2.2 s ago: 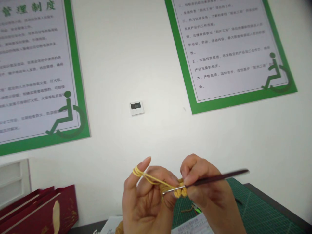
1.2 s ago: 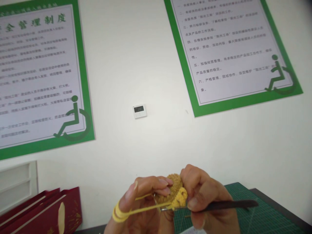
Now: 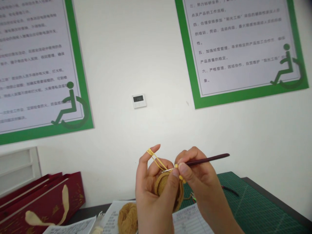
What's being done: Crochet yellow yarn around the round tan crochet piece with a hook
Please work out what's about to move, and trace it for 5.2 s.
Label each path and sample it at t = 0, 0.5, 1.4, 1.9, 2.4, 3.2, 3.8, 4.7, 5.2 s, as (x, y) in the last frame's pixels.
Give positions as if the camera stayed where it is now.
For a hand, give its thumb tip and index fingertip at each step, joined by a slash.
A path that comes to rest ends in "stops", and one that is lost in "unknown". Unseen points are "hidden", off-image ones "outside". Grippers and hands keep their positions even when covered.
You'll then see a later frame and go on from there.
dark-handled crochet hook: (197, 162) (196, 160) (196, 158) (196, 158) (197, 157) (209, 175) (208, 181) (209, 176) (208, 177)
round tan crochet piece: (170, 190) (173, 189) (174, 187) (173, 185) (173, 183) (173, 190) (179, 173) (180, 164) (179, 164)
yellow yarn strand: (158, 161) (161, 159) (162, 158) (162, 157) (161, 157) (171, 158) (160, 151) (159, 148) (159, 148)
left hand: (178, 163)/(156, 148) (182, 169)/(159, 147) (181, 167)/(159, 145) (180, 166)/(159, 145) (182, 168)/(159, 144) (176, 172)/(171, 150) (175, 164)/(158, 146) (165, 160)/(155, 144) (160, 156)/(153, 145)
right hand: (179, 163)/(182, 167) (179, 161)/(179, 166) (178, 158)/(177, 166) (177, 157)/(175, 164) (181, 156)/(184, 164) (177, 168)/(175, 174) (181, 164)/(177, 166) (182, 163)/(179, 162) (181, 165)/(177, 164)

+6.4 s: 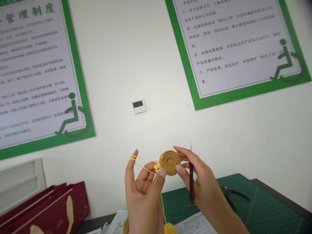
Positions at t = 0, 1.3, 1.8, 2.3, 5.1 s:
dark-handled crochet hook: (192, 175) (215, 166) (223, 164) (221, 164) (215, 166)
round tan crochet piece: (170, 162) (191, 157) (200, 152) (198, 152) (193, 155)
yellow yarn strand: (144, 162) (133, 180) hidden hidden (147, 192)
left hand: (163, 165)/(137, 151) (105, 181)/(85, 174) unknown
right hand: (177, 163)/(173, 152) (191, 149)/(195, 161) (200, 146)/(206, 160) (200, 146)/(207, 160) (193, 151)/(203, 165)

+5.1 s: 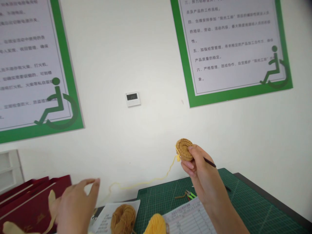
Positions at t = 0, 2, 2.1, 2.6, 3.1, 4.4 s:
dark-handled crochet hook: (206, 160) (199, 161) (197, 162) (189, 166) (190, 173) (192, 172)
round tan crochet piece: (185, 150) (178, 154) (175, 156) (170, 158) (171, 172) (162, 170)
yellow yarn strand: (136, 186) hidden (119, 168) (152, 169) (155, 172) (146, 157)
left hand: (92, 170)/(90, 165) (98, 173)/(88, 171) (132, 162)/(127, 158) (169, 164)/(167, 166) (164, 169)/(162, 175) (161, 173)/(162, 176)
right hand: (186, 145)/(195, 159) (179, 148)/(184, 159) (177, 149)/(179, 159) (170, 155)/(167, 160) (167, 163)/(164, 163) (168, 172)/(170, 159)

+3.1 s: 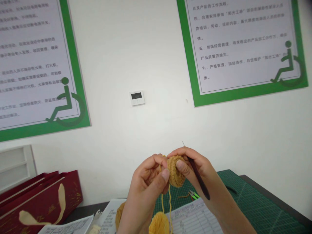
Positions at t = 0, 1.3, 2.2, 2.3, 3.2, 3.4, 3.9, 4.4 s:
dark-handled crochet hook: (196, 172) (199, 171) (199, 170) (199, 170) (191, 175) (191, 175) (224, 182) (231, 182)
round tan crochet piece: (176, 171) (168, 168) (170, 166) (170, 166) (167, 166) (167, 166) (163, 166) (165, 169)
yellow yarn strand: (161, 170) (152, 155) (155, 151) (155, 151) (161, 202) (158, 202) (148, 154) (151, 156)
left hand: (169, 167)/(168, 174) (167, 171)/(168, 174) (172, 167)/(169, 167) (171, 166)/(169, 166) (169, 168)/(163, 158) (168, 165)/(165, 161) (166, 166)/(167, 165) (169, 172)/(170, 166)
right hand: (173, 162)/(169, 161) (174, 171)/(176, 158) (174, 166)/(178, 157) (175, 167)/(178, 159) (164, 169)/(173, 165) (164, 170)/(173, 166) (215, 173)/(181, 164) (200, 173)/(191, 177)

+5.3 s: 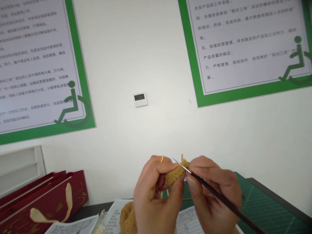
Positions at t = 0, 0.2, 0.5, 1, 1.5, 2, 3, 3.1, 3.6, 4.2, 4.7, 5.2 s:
dark-handled crochet hook: (219, 197) (223, 180) (206, 152) (187, 172) (195, 157) (184, 164) (193, 167) (190, 168) (183, 174) (180, 175) (182, 173) (179, 173)
round tan crochet piece: (175, 174) (182, 176) (197, 171) (202, 198) (203, 177) (189, 186) (201, 192) (197, 194) (191, 210) (190, 205) (192, 208) (186, 209)
yellow yarn strand: (162, 159) (170, 160) (161, 186) (153, 170) (109, 181) (132, 201) (153, 187) (165, 212) (159, 184) (136, 180) (151, 169) (157, 166)
left hand: (182, 176)/(184, 175) (188, 179)/(188, 175) (152, 161)/(161, 162) (132, 160)/(134, 153) (93, 172)/(92, 174) (139, 164)/(141, 161) (130, 160)/(128, 154) (150, 163)/(147, 152) (164, 182)/(165, 160) (117, 175)/(92, 174) (145, 175)/(148, 151) (161, 174)/(160, 156)
right hand: (191, 178)/(196, 177) (190, 171)/(187, 169) (191, 150)/(189, 157) (187, 176)/(184, 184) (190, 157)/(189, 167) (175, 169)/(176, 177) (184, 172)/(185, 179) (180, 175)/(182, 181) (173, 184)/(175, 187) (172, 180)/(174, 189) (174, 177)/(174, 187) (170, 176)/(170, 188)

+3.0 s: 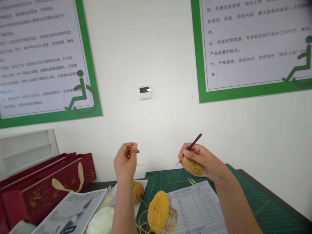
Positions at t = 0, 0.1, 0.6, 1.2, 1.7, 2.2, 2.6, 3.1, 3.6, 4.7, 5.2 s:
dark-handled crochet hook: (189, 149) (187, 149) (181, 152) (179, 153) (181, 150) (178, 150) (180, 147) (182, 153) (191, 171) (192, 182) (187, 180)
round tan crochet piece: (193, 166) (190, 166) (185, 174) (184, 172) (186, 172) (182, 172) (177, 168) (165, 169) (164, 168) (169, 168) (174, 172)
yellow yarn strand: (156, 163) (166, 177) (162, 159) (145, 153) (157, 147) (161, 145) (147, 146) (143, 146) (154, 147) (157, 148) (166, 146)
left hand: (137, 143)/(135, 138) (154, 145)/(152, 138) (166, 158)/(167, 143) (130, 151)/(117, 144) (153, 150)/(155, 134) (165, 151)/(164, 139) (160, 150)/(142, 130) (159, 151)/(138, 131) (154, 156)/(156, 138) (168, 164)/(161, 139) (177, 168)/(169, 140)
right hand: (182, 151)/(182, 158) (179, 153)/(180, 159) (173, 157)/(175, 161) (173, 155)/(173, 163) (174, 152)/(174, 161) (172, 151)/(171, 160) (171, 148)/(169, 154) (167, 155)/(166, 156) (167, 161)/(164, 160) (172, 163)/(168, 161) (182, 170)/(179, 168)

